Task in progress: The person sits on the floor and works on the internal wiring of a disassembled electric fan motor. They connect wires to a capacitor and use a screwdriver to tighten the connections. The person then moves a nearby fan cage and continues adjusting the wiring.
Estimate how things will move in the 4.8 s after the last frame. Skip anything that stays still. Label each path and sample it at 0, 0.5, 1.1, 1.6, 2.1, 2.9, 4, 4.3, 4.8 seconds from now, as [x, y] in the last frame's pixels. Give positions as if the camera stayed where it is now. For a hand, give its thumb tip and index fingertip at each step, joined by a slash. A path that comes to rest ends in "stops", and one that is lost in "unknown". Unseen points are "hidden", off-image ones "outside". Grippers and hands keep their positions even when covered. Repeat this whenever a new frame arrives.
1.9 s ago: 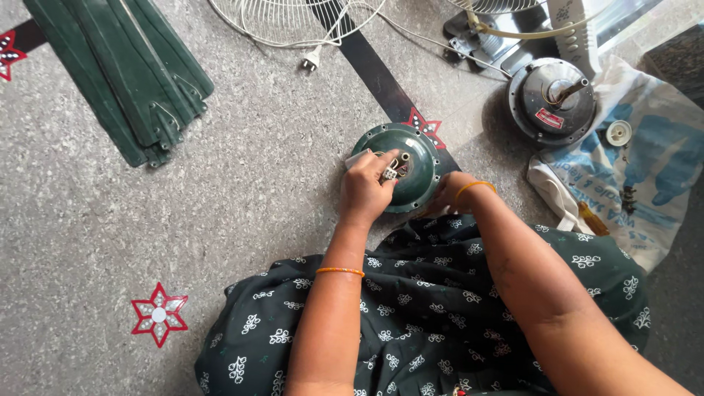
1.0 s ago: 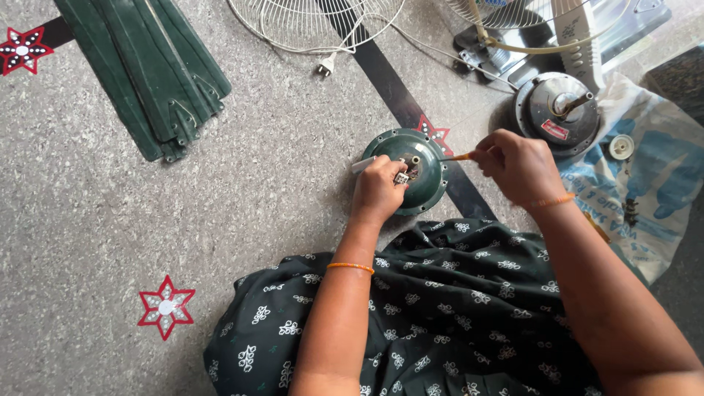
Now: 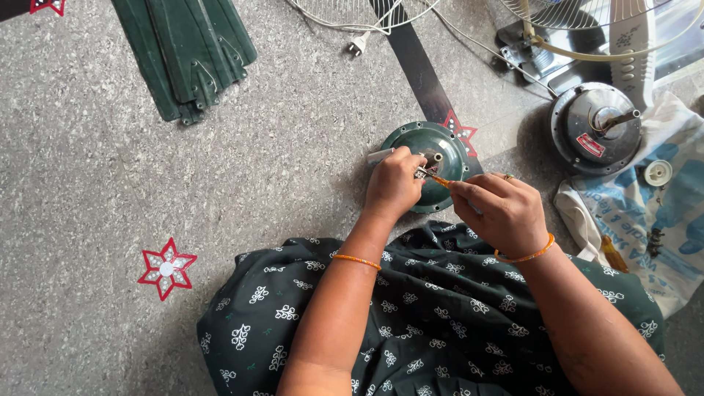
right hand: [454, 193]/[452, 187] [454, 195]/[449, 187] [453, 193]/[450, 187] [454, 193]/[451, 186] [448, 191]/[453, 182] [449, 183]/[459, 171] [447, 192]/[451, 179] [444, 186]/[453, 177] [448, 184]/[459, 178]

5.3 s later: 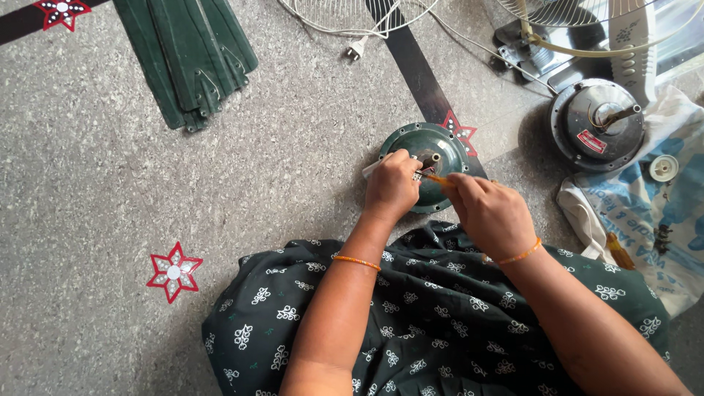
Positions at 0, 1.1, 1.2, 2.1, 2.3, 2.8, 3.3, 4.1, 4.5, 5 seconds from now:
orange-handled screwdriver: [439, 180] [439, 176] [442, 179] [445, 176] [443, 177] [439, 182] [442, 187] [429, 190] [433, 186] [438, 144]
white wire terminal block with capacitor: [417, 176] [415, 173] [415, 173] [416, 172] [411, 169] [408, 164] [409, 166] [408, 168] [407, 166] [423, 171]
left hand: [417, 180]/[420, 167] [415, 177]/[419, 164] [416, 176]/[419, 164] [420, 178]/[421, 164] [421, 180]/[415, 158] [414, 172]/[409, 153] [411, 171]/[408, 147] [408, 171]/[410, 153] [411, 170]/[409, 151] [422, 180]/[427, 147]
right hand: [442, 190]/[449, 180] [441, 184]/[449, 177] [442, 189]/[448, 179] [447, 183]/[457, 176] [448, 186]/[446, 174] [446, 196]/[451, 189] [444, 198]/[450, 181] [434, 199]/[440, 201] [445, 184]/[439, 196] [442, 167]/[434, 157]

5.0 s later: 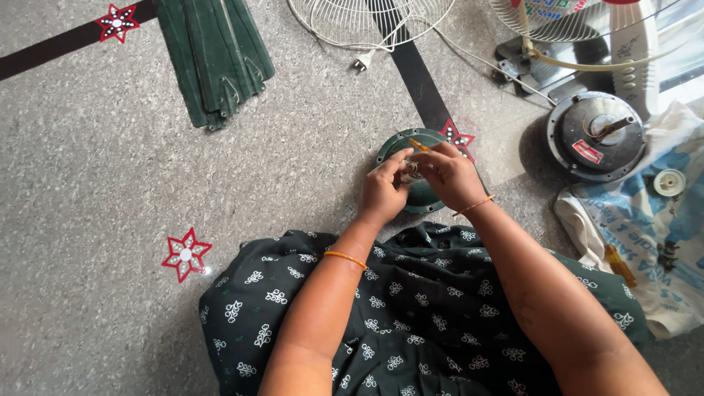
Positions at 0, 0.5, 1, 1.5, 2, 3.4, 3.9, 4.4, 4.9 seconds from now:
orange-handled screwdriver: [420, 146] [415, 149] [423, 150] [417, 160] [417, 160] [416, 163] [417, 161] [420, 192] [419, 184]
white wire terminal block with capacitor: [408, 172] [406, 171] [401, 165] [399, 161] [399, 163] [399, 167] [399, 162] [394, 175] [395, 174]
left hand: [408, 181]/[411, 149] [410, 183]/[406, 144] [406, 175]/[398, 152] [403, 169]/[400, 153] [402, 168]/[401, 151] [401, 172]/[403, 157] [399, 170]/[400, 154] [399, 182]/[396, 166] [396, 176]/[399, 162]
right hand: [425, 168]/[416, 158] [420, 172]/[417, 166] [430, 160]/[423, 143] [425, 169]/[421, 160] [431, 168]/[419, 165] [421, 167]/[431, 166] [420, 168]/[429, 166] [418, 193]/[428, 188] [422, 191]/[421, 180]

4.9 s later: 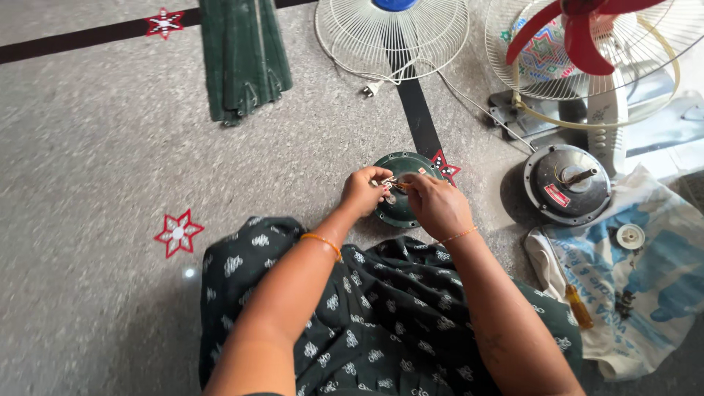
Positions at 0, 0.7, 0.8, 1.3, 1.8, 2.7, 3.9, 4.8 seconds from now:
orange-handled screwdriver: [406, 184] [402, 168] [403, 166] [405, 164] [403, 166] [402, 170] stops
right hand: [408, 190]/[408, 181] [409, 178]/[409, 167] [409, 175]/[410, 163] [412, 172]/[413, 162] [411, 173]/[410, 163] [408, 180]/[406, 171] [408, 176]/[420, 173] [409, 178]/[411, 172]

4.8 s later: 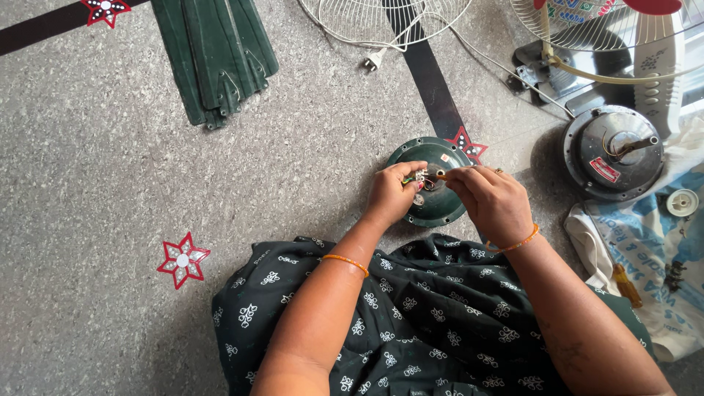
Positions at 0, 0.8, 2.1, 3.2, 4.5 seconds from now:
right hand: [448, 185]/[450, 178] [448, 189]/[446, 178] [445, 188]/[455, 183] [445, 185]/[464, 190] [453, 186]/[445, 176]

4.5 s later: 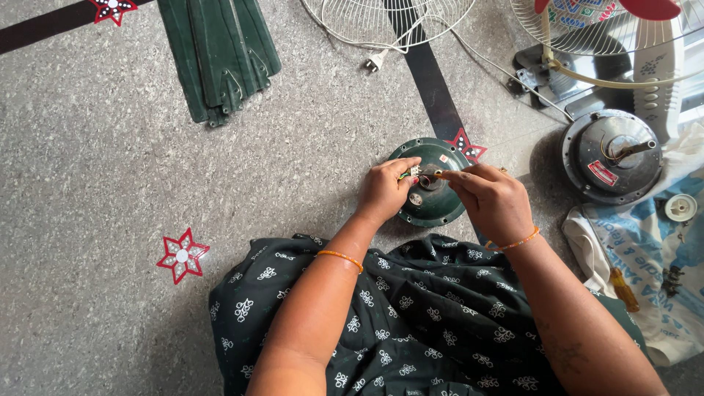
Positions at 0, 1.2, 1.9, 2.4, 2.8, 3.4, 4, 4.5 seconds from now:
orange-handled screwdriver: [441, 176] [439, 178] [439, 179] [439, 179] [434, 182] [452, 195] [440, 201] [442, 195]
left hand: [412, 177]/[418, 159] [411, 177]/[419, 160] [412, 176]/[416, 157] [413, 175]/[414, 156] [413, 170]/[414, 155] [406, 159]/[413, 154] [408, 175]/[412, 160] [406, 177]/[409, 156]
right hand: [452, 185]/[444, 175] [446, 189]/[443, 176] [439, 186]/[450, 183] [438, 186]/[452, 185] [435, 186]/[454, 198] [452, 204]/[452, 189] [441, 208]/[442, 198] [445, 202]/[446, 194]

